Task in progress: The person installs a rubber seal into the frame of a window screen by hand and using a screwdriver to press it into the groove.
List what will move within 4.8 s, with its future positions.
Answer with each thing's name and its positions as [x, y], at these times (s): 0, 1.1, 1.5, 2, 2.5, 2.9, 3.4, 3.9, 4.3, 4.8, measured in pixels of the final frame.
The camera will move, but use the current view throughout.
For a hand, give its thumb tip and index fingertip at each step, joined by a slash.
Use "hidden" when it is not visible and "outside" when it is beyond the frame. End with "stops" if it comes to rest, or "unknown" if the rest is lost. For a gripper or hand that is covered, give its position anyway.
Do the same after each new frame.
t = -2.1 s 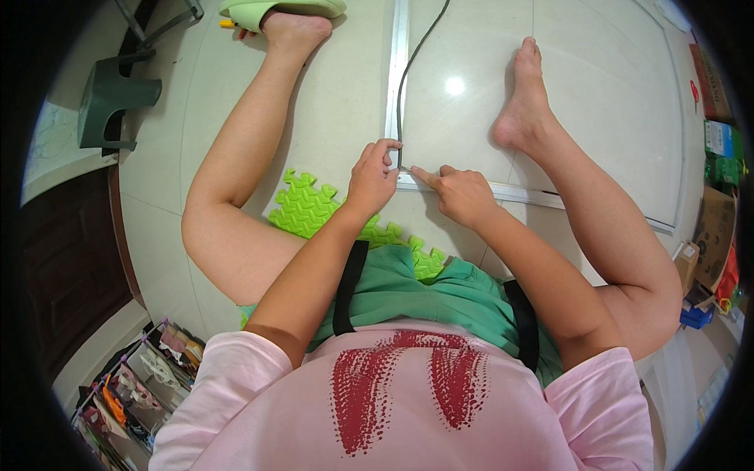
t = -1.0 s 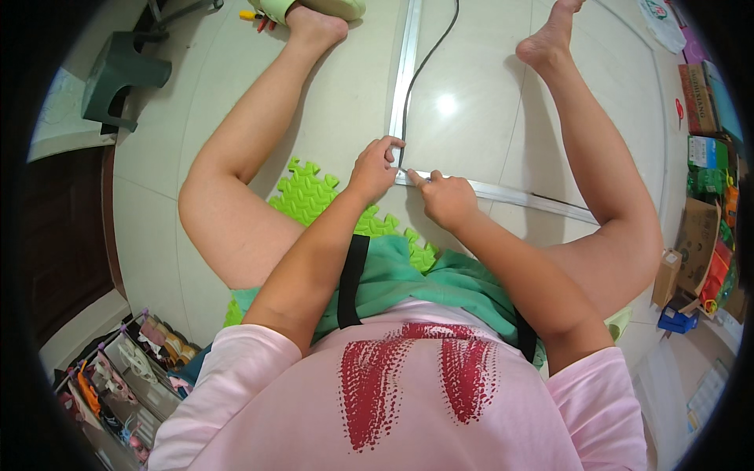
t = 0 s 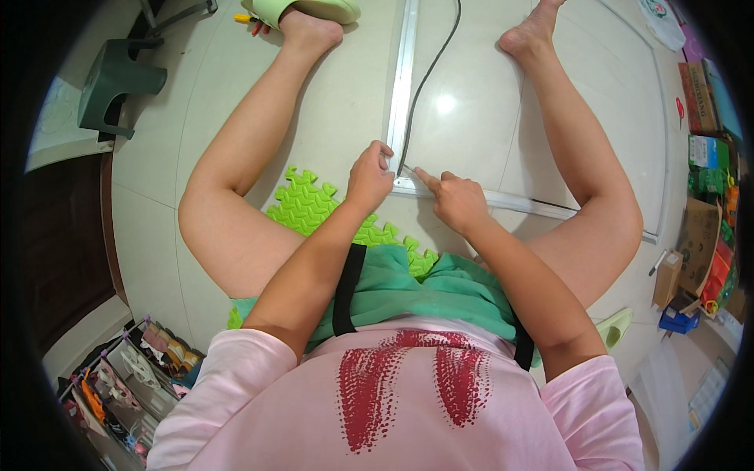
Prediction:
left hand: [391, 175]/[387, 157] [396, 169]/[388, 167] [401, 168]/[392, 162] [401, 167]/[391, 160] [397, 172]/[387, 166] [395, 169]/[385, 166] [393, 171]/[387, 162] [390, 172]/[402, 150] stops
right hand: [444, 196]/[419, 170] [432, 193]/[414, 171] [432, 196]/[416, 172] [429, 193]/[417, 171] [425, 200]/[415, 174] [425, 200]/[413, 174] [423, 204]/[411, 174] [430, 204]/[412, 177] [427, 202]/[409, 174] [428, 168]/[437, 175]

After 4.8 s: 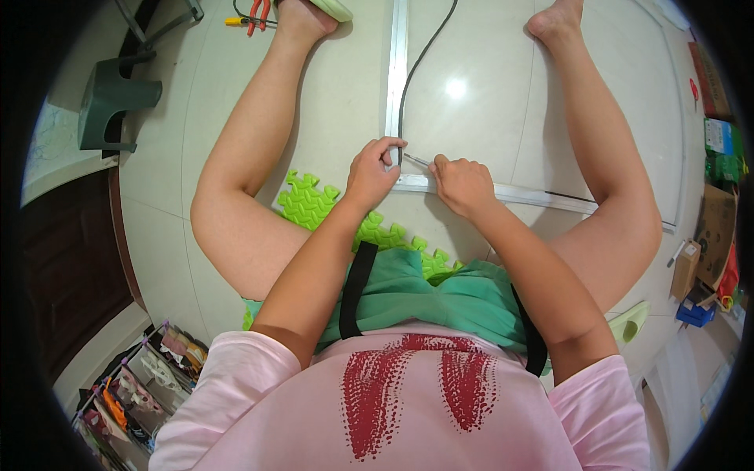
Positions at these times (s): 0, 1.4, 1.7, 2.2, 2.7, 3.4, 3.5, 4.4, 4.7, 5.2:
left hand: [393, 168]/[401, 145] [394, 171]/[403, 147] [392, 175]/[403, 150] [392, 174]/[403, 147] [392, 173]/[403, 147] [396, 154]/[407, 127] [395, 155]/[407, 127] [392, 156]/[404, 129] [393, 154]/[404, 129] [393, 160]/[405, 129]

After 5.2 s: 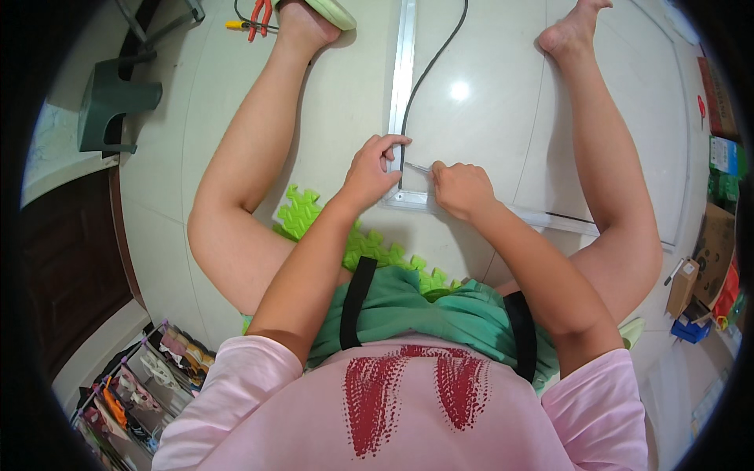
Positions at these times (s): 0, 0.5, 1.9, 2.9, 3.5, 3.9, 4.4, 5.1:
small screwdriver with purple handle: [430, 172] [424, 172] [447, 181] [432, 190] [422, 173] [430, 172] [430, 171] [427, 178]
black rubber seal strip: [430, 65] [430, 62] [444, 57] [453, 63] [453, 63] [454, 56] [454, 56] [448, 60]
left hand: [395, 176]/[407, 144] [395, 174]/[408, 142] [406, 166]/[405, 132] [407, 170]/[419, 153] [405, 158]/[399, 142] [402, 152]/[386, 157] stops
right hand: [441, 182]/[444, 181] [437, 184]/[439, 182] [446, 189]/[457, 193] [435, 189]/[442, 198] [408, 187]/[422, 190] [416, 187]/[424, 191] [419, 188]/[425, 190] [417, 194]/[425, 197]

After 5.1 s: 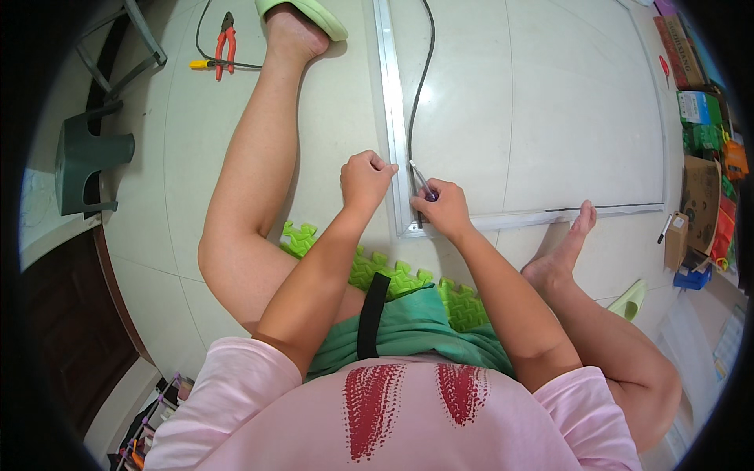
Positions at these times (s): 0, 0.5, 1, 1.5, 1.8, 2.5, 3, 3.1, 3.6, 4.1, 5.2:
small screwdriver with purple handle: [423, 184] [423, 182] [425, 182] [420, 175] [421, 158] [421, 159] [424, 149] [423, 149] [426, 154] [424, 153] [426, 171]
black rubber seal strip: [425, 68] [429, 61] [435, 54] [426, 53] [430, 56] [422, 61] [434, 59] [433, 61] [438, 50] [436, 54] [433, 76]
left hand: [395, 168]/[382, 173] [394, 169]/[378, 166] [395, 169]/[391, 132] [397, 172]/[393, 135] [398, 170]/[393, 135] [397, 169]/[391, 136] [401, 172]/[405, 155] [403, 174]/[407, 155] [405, 173]/[405, 159] [409, 184]/[401, 168] [408, 207]/[409, 179]
right hand: [416, 201]/[424, 203] [416, 199]/[424, 201] [416, 195]/[425, 198] [417, 192]/[425, 192] [407, 171]/[422, 175] [409, 178]/[420, 180] [410, 164]/[421, 169] [411, 164]/[422, 168] [411, 169]/[424, 171] [412, 168]/[422, 169] [416, 192]/[424, 190]

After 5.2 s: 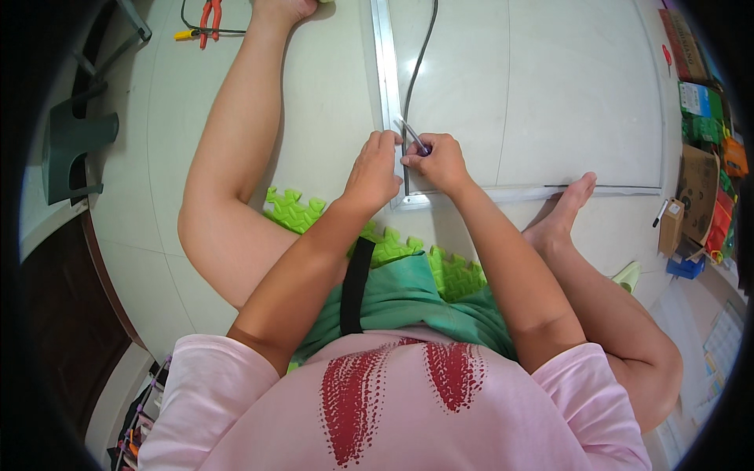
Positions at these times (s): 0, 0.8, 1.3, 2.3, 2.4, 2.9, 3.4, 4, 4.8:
small screwdriver with purple handle: [416, 139] [409, 126] [407, 132] [409, 132] [409, 134] [409, 135] [411, 137] [414, 138] [427, 178]
black rubber seal strip: [425, 41] [417, 37] [415, 37] [406, 38] [414, 38] stops
right hand: [405, 161]/[414, 159] [398, 147]/[408, 145] [402, 155]/[409, 152] [404, 150]/[410, 151] [402, 154]/[409, 153] [402, 158]/[407, 156] [406, 157]/[408, 156] [410, 150]/[417, 161] [430, 178]/[439, 184]

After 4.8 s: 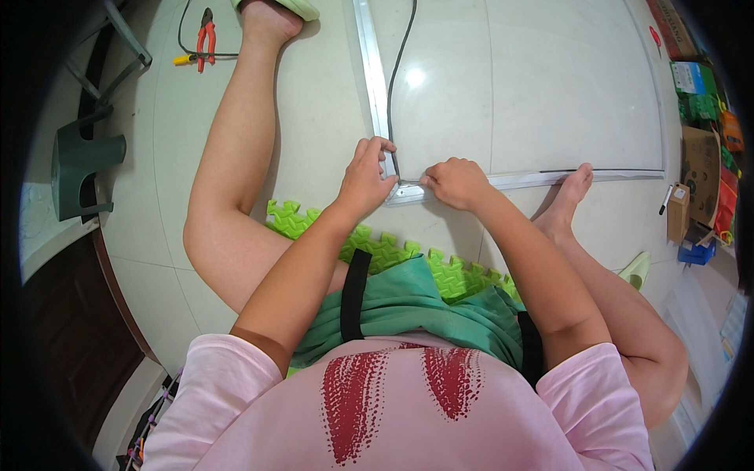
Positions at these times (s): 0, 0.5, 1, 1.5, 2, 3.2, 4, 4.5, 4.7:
right hand: [424, 182]/[434, 188] [424, 181]/[434, 187] [421, 185]/[428, 187] [427, 194]/[430, 194] [426, 200]/[424, 184] [425, 191]/[420, 180] [430, 196]/[426, 187] stops

